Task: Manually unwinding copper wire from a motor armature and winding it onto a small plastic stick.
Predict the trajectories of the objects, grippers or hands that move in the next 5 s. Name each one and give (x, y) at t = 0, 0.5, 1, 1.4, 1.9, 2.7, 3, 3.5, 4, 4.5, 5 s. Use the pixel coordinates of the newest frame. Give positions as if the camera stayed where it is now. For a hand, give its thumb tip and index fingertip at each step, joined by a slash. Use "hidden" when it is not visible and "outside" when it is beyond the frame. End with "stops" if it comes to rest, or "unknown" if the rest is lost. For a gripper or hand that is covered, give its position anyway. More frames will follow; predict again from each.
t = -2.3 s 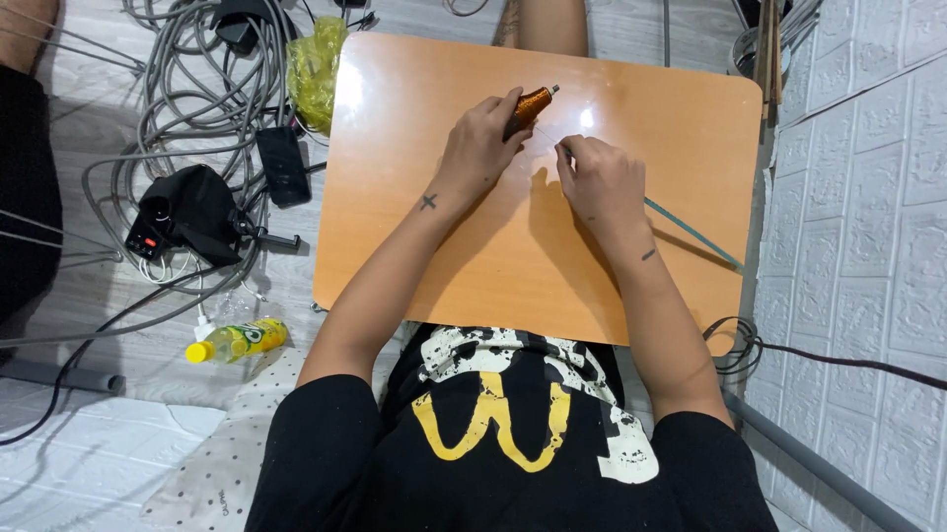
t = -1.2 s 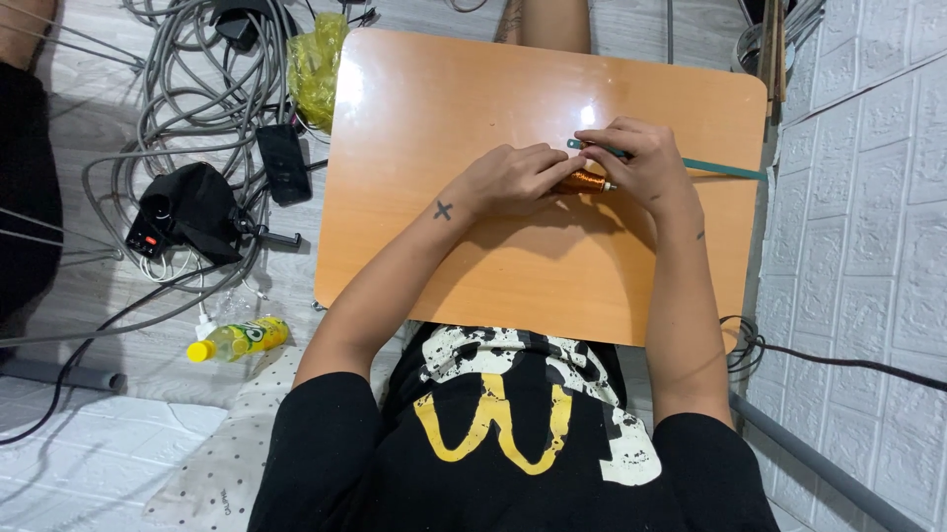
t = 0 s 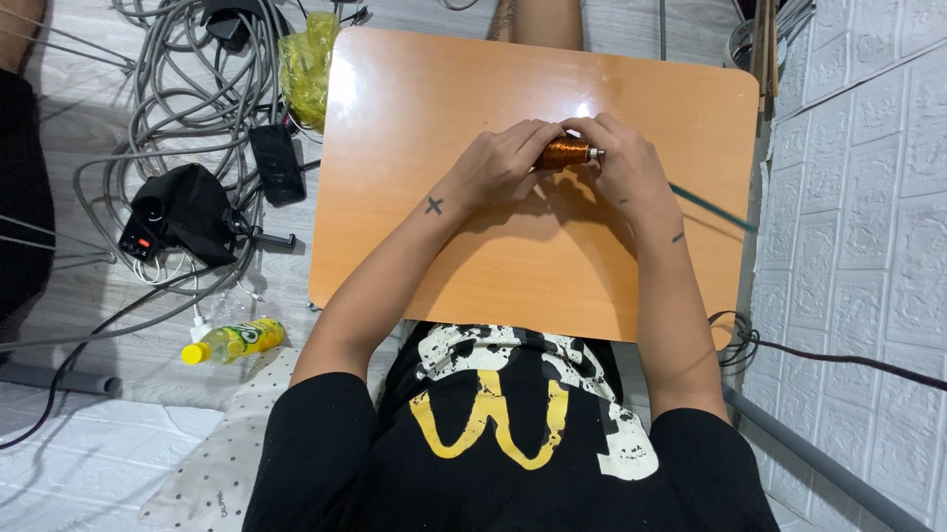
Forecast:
copper-wound motor armature: (559, 152) (547, 134) (528, 110) (523, 100) (509, 82) (539, 129) (538, 133) (478, 65) (465, 58) (456, 56) (484, 69)
thin flat teal stick: (663, 183) (651, 158) (651, 168) (643, 157) (644, 186) (659, 194) (667, 182) (641, 167) (639, 182) (635, 183) (646, 157)
left hand: (551, 166)/(561, 126) (548, 152)/(550, 112) (539, 131)/(534, 97) (534, 123)/(533, 91) (522, 102)/(521, 81) (557, 150)/(554, 107) (561, 149)/(555, 105) (497, 82)/(493, 59) (484, 72)/(480, 52) (475, 66)/(475, 51) (502, 87)/(494, 51)
right hand: (593, 164)/(567, 125) (566, 159)/(574, 157) (559, 144)/(570, 143) (549, 164)/(556, 156) (556, 148)/(558, 132) (600, 124)/(599, 120) (605, 115)/(601, 100) (581, 123)/(586, 102) (571, 133)/(583, 132) (583, 117)/(591, 120) (631, 100)/(626, 108)

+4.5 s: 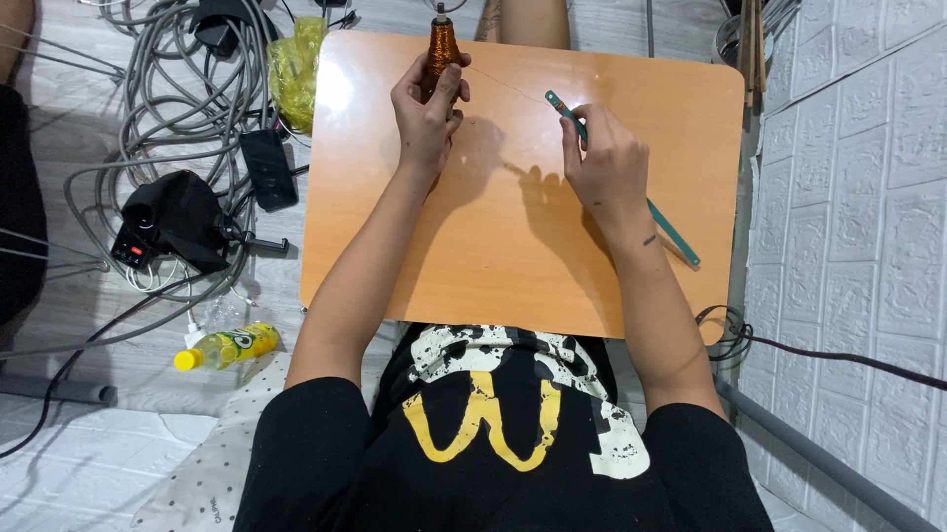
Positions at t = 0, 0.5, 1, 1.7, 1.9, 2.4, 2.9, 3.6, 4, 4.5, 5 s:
copper-wound motor armature: (441, 58) (469, 70) (448, 59) (454, 69) (462, 80) (480, 97) (540, 166) (522, 124) (503, 88) (504, 91) (472, 66)
thin flat teal stick: (623, 180) (634, 154) (624, 163) (621, 212) (611, 226) (645, 186) (694, 148) (655, 149) (648, 157) (634, 182) (631, 187)
left hand: (460, 67)/(460, 53) (488, 88)/(479, 52) (464, 74)/(466, 59) (469, 86)/(455, 56) (475, 97)/(465, 65) (487, 120)/(491, 93) (540, 186)/(522, 153) (523, 142)/(526, 104) (510, 112)/(506, 84) (515, 118)/(508, 90) (483, 84)/(481, 70)
right hand: (569, 116)/(577, 118) (617, 98)/(613, 106) (565, 141)/(587, 130) (519, 194)/(535, 188) (510, 204)/(531, 200) (540, 184)/(549, 183) (577, 114)/(584, 120) (572, 126)/(573, 126) (566, 129)/(566, 122) (582, 114)/(583, 98) (564, 126)/(567, 111)

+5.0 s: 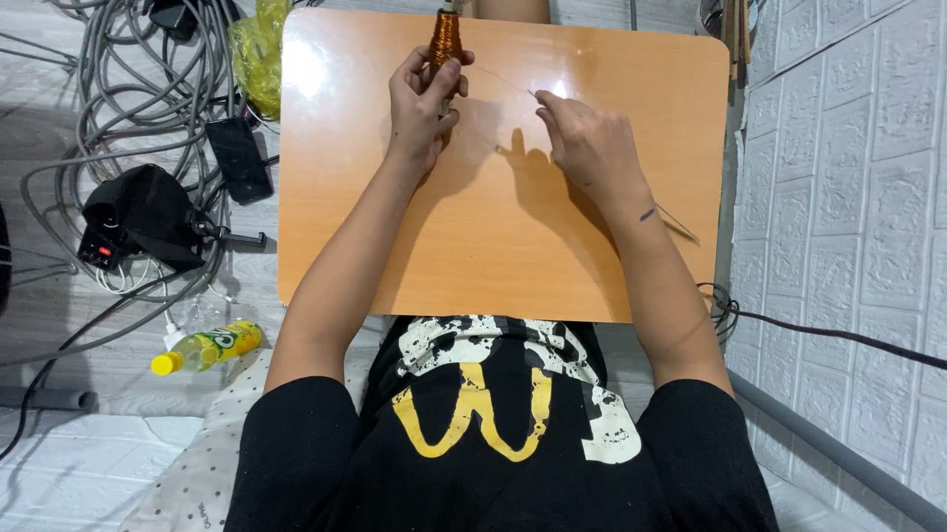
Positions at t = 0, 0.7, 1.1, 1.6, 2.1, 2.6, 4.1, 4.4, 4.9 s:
copper-wound motor armature: (444, 47) (441, 42) (445, 44) (437, 42) (420, 34) (416, 36) (407, 29) (393, 26) (392, 27)
thin flat teal stick: (614, 170) (648, 147) (657, 138) (640, 152) (630, 160) (620, 166) (634, 146) (627, 153) (622, 140)
left hand: (457, 66)/(455, 52) (455, 62)/(450, 46) (460, 67)/(454, 48) (452, 60)/(447, 45) (432, 49)/(431, 35) (429, 48)/(426, 34) (424, 45)/(417, 30) (412, 38)/(402, 24) (411, 37)/(403, 23)
right hand: (543, 108)/(546, 92) (553, 103)/(556, 101) (563, 102)/(562, 93) (581, 82)/(584, 72) (539, 111)/(564, 106) (542, 117)/(560, 123) (529, 148)/(547, 142) (531, 137)/(548, 127) (532, 135)/(537, 136)

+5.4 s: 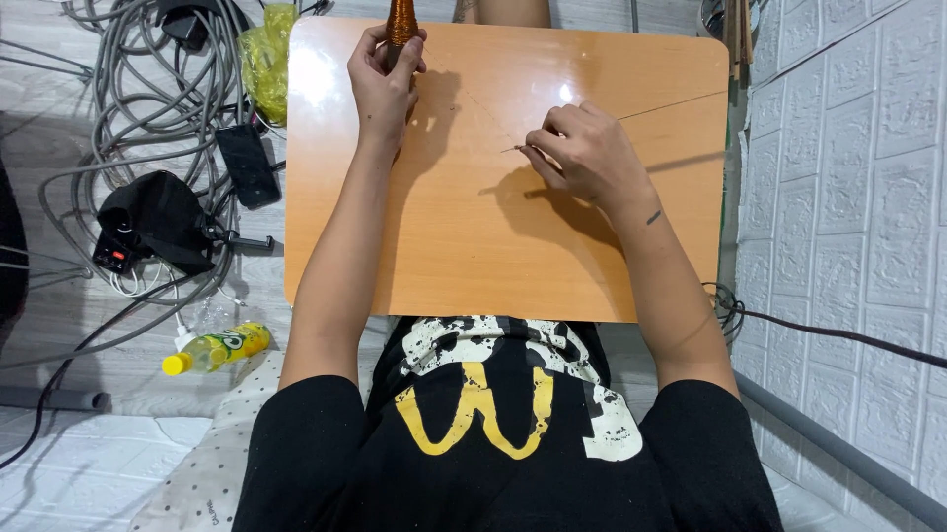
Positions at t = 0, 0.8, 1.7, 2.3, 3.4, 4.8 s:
copper-wound motor armature: (401, 31) (393, 29) (397, 27) (391, 25) (320, 18) (306, 21)
thin flat teal stick: (618, 120) (621, 136) (629, 136) (628, 143) (632, 170) (642, 167)
left hand: (419, 43)/(408, 27) (412, 39)/(401, 27) (415, 42)/(396, 26) (408, 38)/(391, 25) (343, 19)/(323, 10) (327, 19)/(309, 11)
right hand: (526, 138)/(539, 146) (538, 141)/(541, 139) (537, 138)/(544, 139) (534, 139)/(541, 140) (562, 107)/(572, 117) (539, 157)/(548, 156)

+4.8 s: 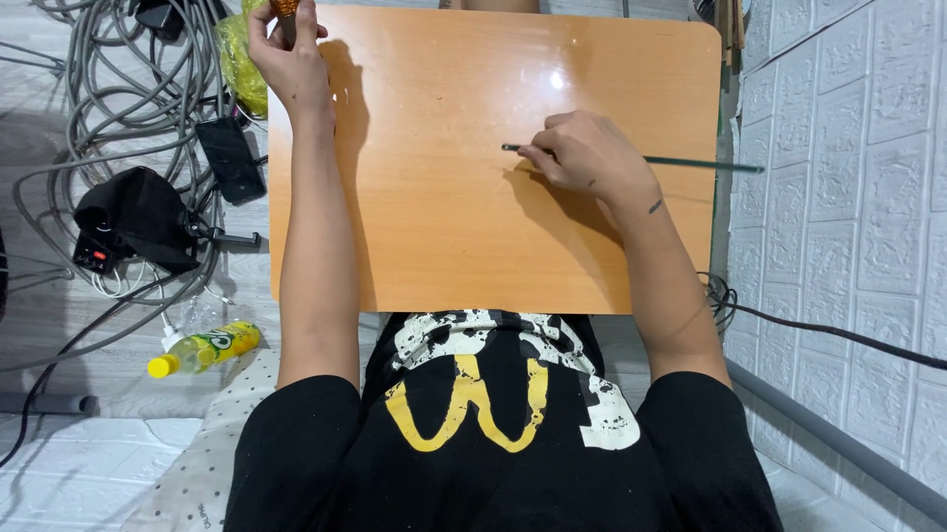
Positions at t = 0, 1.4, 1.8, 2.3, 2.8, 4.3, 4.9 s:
thin flat teal stick: (633, 157) (635, 130) (637, 138) (638, 138) (639, 143) (646, 153) (649, 157)
right hand: (529, 148)/(538, 147) (578, 82)/(603, 85) (617, 48)/(613, 67) (656, 30)/(647, 70) (665, 28)/(640, 44) (690, 24)/(671, 28) (692, 24)/(677, 35)

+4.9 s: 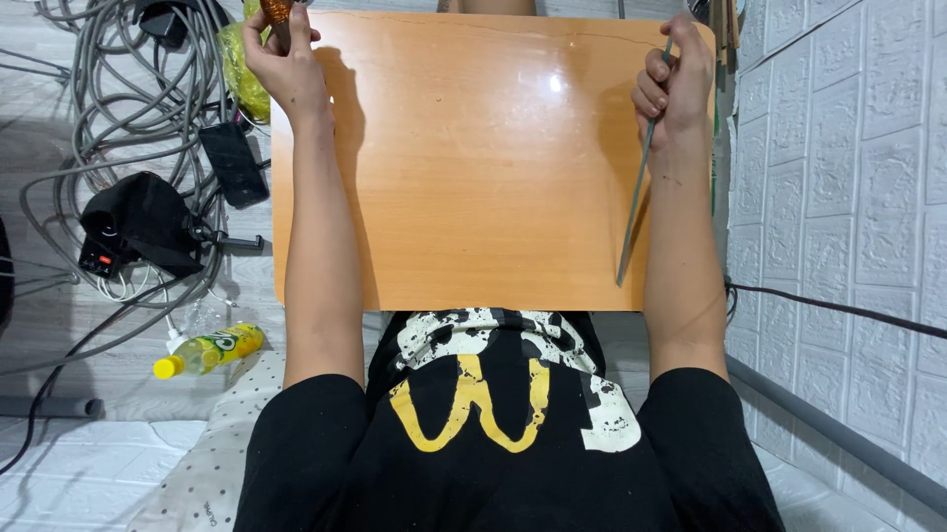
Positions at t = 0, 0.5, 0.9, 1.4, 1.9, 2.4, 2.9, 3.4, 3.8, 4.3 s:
copper-wound motor armature: (277, 12) (271, 13) (267, 15) (275, 9) (408, 26) (445, 43) (427, 53) (467, 105) (501, 158) (487, 120)
left hand: (299, 14)/(278, 6) (295, 13)/(273, 7) (288, 16)/(267, 10) (291, 10)/(290, 0) (427, 59)/(407, 13) (447, 79)/(440, 36) (429, 84)/(420, 41) (454, 127)/(457, 86) (486, 159)/(476, 131) (460, 134)/(456, 104)
right hand: (686, 23)/(672, 34) (689, 24)/(675, 28) (694, 25)/(671, 25) (626, 73)/(634, 54) (558, 66)/(559, 13) (477, 100)/(460, 125) (482, 185)/(481, 201) (491, 195)/(500, 208) (551, 23)/(544, 51) (510, 154)/(483, 142)

